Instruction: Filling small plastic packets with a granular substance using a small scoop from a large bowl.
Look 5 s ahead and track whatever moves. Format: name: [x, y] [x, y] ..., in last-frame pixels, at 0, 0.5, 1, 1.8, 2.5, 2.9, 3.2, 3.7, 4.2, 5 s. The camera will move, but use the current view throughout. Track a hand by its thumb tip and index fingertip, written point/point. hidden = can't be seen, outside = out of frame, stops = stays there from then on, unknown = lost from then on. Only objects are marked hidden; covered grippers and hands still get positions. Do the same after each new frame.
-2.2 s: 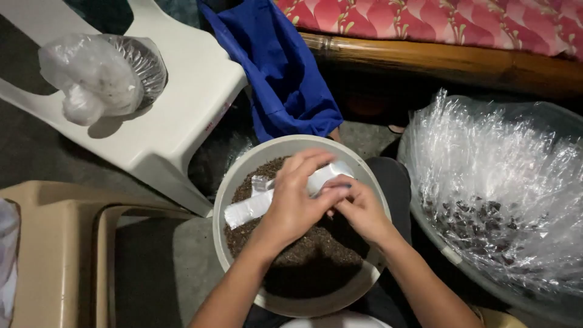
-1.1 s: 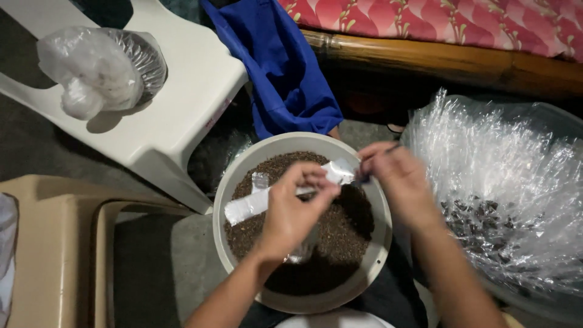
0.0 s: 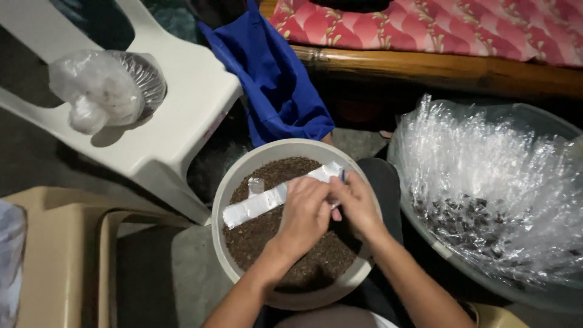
small blue scoop: [343, 177] [352, 203] [346, 196] [339, 186] [331, 186] [332, 187] [333, 189] [320, 202] [328, 197] [341, 190]
clear plastic packet: [333, 199] [323, 206] [340, 177] hidden hidden hidden hidden hidden hidden hidden
clear plastic packet: hidden hidden hidden [322, 178] [319, 181] [274, 204] [306, 229] [304, 189] [309, 191] [318, 240]
left hand: [323, 201]/[333, 199] [326, 201]/[325, 195] [297, 121]/[298, 123] [321, 168]/[323, 164] [324, 176]/[326, 171] [291, 172]/[261, 164] [329, 227]/[315, 220] [311, 177]/[312, 170] [324, 188]/[328, 182] [341, 222]/[324, 207]
right hand: [335, 176]/[333, 183] [335, 202]/[330, 215] [363, 205]/[362, 200] [344, 177]/[339, 170] [323, 183]/[320, 163] [304, 212]/[307, 219] [332, 168]/[327, 183] [324, 183]/[314, 169] [311, 204]/[316, 226] [345, 174]/[338, 183]

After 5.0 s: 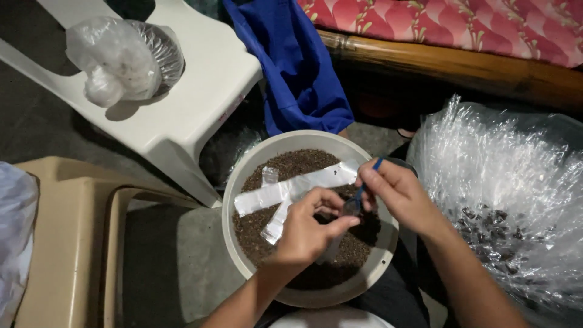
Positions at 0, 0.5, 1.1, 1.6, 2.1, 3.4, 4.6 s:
small blue scoop: [361, 190] hidden hidden hidden hidden [326, 208] hidden
clear plastic packet: [332, 241] [338, 179] [333, 210] [351, 198] [348, 215] hidden hidden
clear plastic packet: hidden hidden hidden hidden hidden [302, 191] [362, 175]
left hand: [358, 224]/[341, 206] [364, 182]/[350, 163] [330, 188]/[334, 173] [343, 200]/[350, 192] [340, 182]/[341, 186] [319, 160]/[286, 146] [337, 190]/[340, 190]
right hand: [366, 173]/[358, 182] [334, 204]/[333, 195] [337, 224]/[336, 230] [342, 199]/[347, 186] [349, 200]/[343, 202] [319, 214]/[319, 218] [395, 158]/[393, 167]

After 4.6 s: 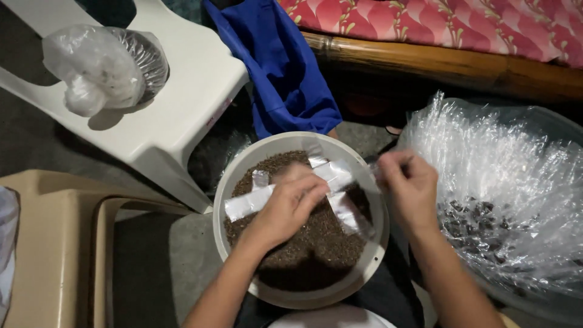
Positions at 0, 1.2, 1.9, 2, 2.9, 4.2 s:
small blue scoop: hidden [367, 195] hidden hidden [308, 223] hidden
clear plastic packet: [351, 175] [336, 201] [448, 197] [472, 196] hidden hidden
clear plastic packet: hidden hidden hidden hidden [273, 207] [315, 194]
left hand: [326, 191]/[329, 190] [343, 215]/[339, 197] [342, 165]/[336, 186] [364, 217]/[366, 227] [294, 167]/[250, 154] [299, 174]/[308, 171]
right hand: [382, 156]/[380, 166] [342, 194]/[344, 184] [442, 194]/[443, 188] [469, 198]/[471, 198] [303, 213]/[308, 219] [345, 226]/[330, 226]

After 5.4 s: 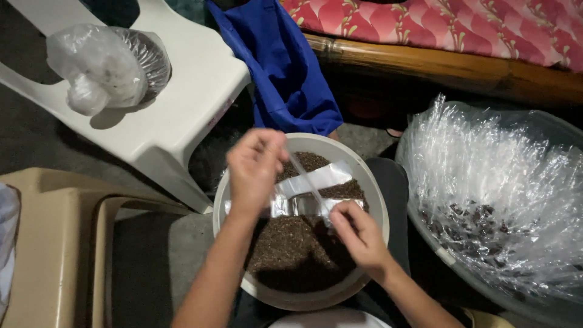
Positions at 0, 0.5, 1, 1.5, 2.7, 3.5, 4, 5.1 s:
small blue scoop: hidden hidden [348, 194] [377, 193] hidden [334, 186] [325, 184] [339, 197]
clear plastic packet: [312, 187] [466, 195] hidden hidden hidden hidden hidden hidden
clear plastic packet: [339, 206] [341, 204] [340, 209] [347, 192] [265, 192] [291, 254] [297, 210] [310, 194]
left hand: [279, 137]/[284, 145] [334, 215]/[345, 211] [330, 187]/[335, 183] [344, 204]/[344, 201] [304, 185]/[286, 182] [318, 218]/[309, 202] [296, 215]/[297, 204] [328, 185]/[330, 181]
right hand: [335, 216]/[331, 222] [457, 202]/[472, 196] [361, 183]/[350, 179] [392, 180]/[383, 184] [299, 201]/[302, 213] [342, 170]/[332, 179] [316, 190]/[312, 184] [320, 209]/[321, 181]

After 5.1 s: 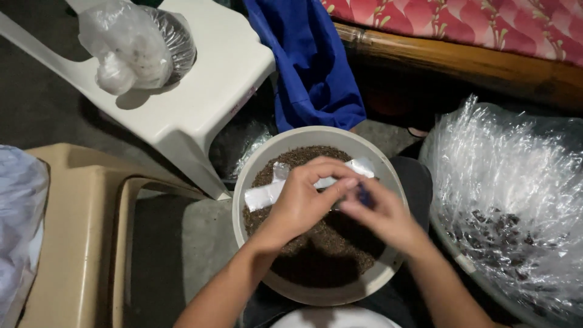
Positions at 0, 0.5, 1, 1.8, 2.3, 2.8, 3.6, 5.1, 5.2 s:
small blue scoop: [363, 194] [416, 174] [495, 144] [451, 176] [480, 161] hidden hidden hidden hidden
clear plastic packet: [339, 190] [369, 175] [390, 182] [376, 181] [392, 167] [370, 196] [352, 202] hidden hidden
left hand: [356, 181]/[359, 177] [355, 184]/[363, 194] [332, 230]/[326, 243] [346, 200]/[342, 194] [373, 174]/[377, 180] [364, 200]/[376, 196] [349, 173]/[351, 173] [288, 198]/[286, 176] [308, 175]/[313, 170]
right hand: [342, 205]/[344, 176] [391, 165]/[393, 162] [455, 129]/[459, 133] [418, 163]/[419, 161] [449, 145]/[447, 148] [383, 175]/[375, 181] [357, 200]/[355, 196] [413, 178]/[407, 164] [419, 187]/[405, 184]

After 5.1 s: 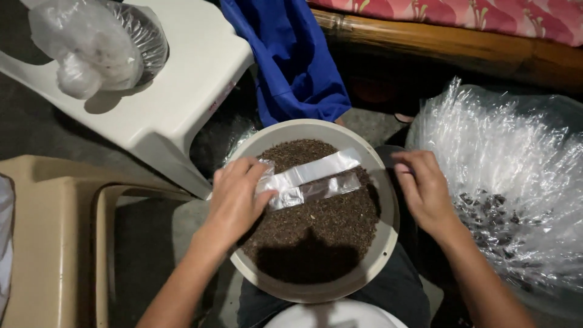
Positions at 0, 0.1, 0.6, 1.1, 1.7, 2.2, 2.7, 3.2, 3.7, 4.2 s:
small blue scoop: hidden hidden hidden hidden [367, 186] [365, 186] [363, 186] [361, 186] [374, 197] hidden
clear plastic packet: [326, 189] [326, 189] [309, 191] [332, 207] [333, 239] [332, 182] [338, 203] [339, 192] [342, 191] [475, 187]
left hand: [274, 197]/[270, 174] [292, 173]/[297, 167] [348, 196]/[349, 195] [358, 195]/[365, 189] [342, 226]/[336, 224] [346, 162]/[333, 152] [308, 163]/[311, 160] [335, 186]/[342, 183] [354, 209]/[349, 198] [356, 181]/[349, 178]
right hand: [399, 169]/[393, 155] [405, 177]/[392, 175] [371, 210]/[366, 209] [334, 205]/[325, 187] [370, 165]/[363, 180] [317, 208]/[313, 194] [350, 224]/[340, 212] [345, 181]/[346, 181] [351, 190]/[351, 174] [474, 190]/[476, 185]

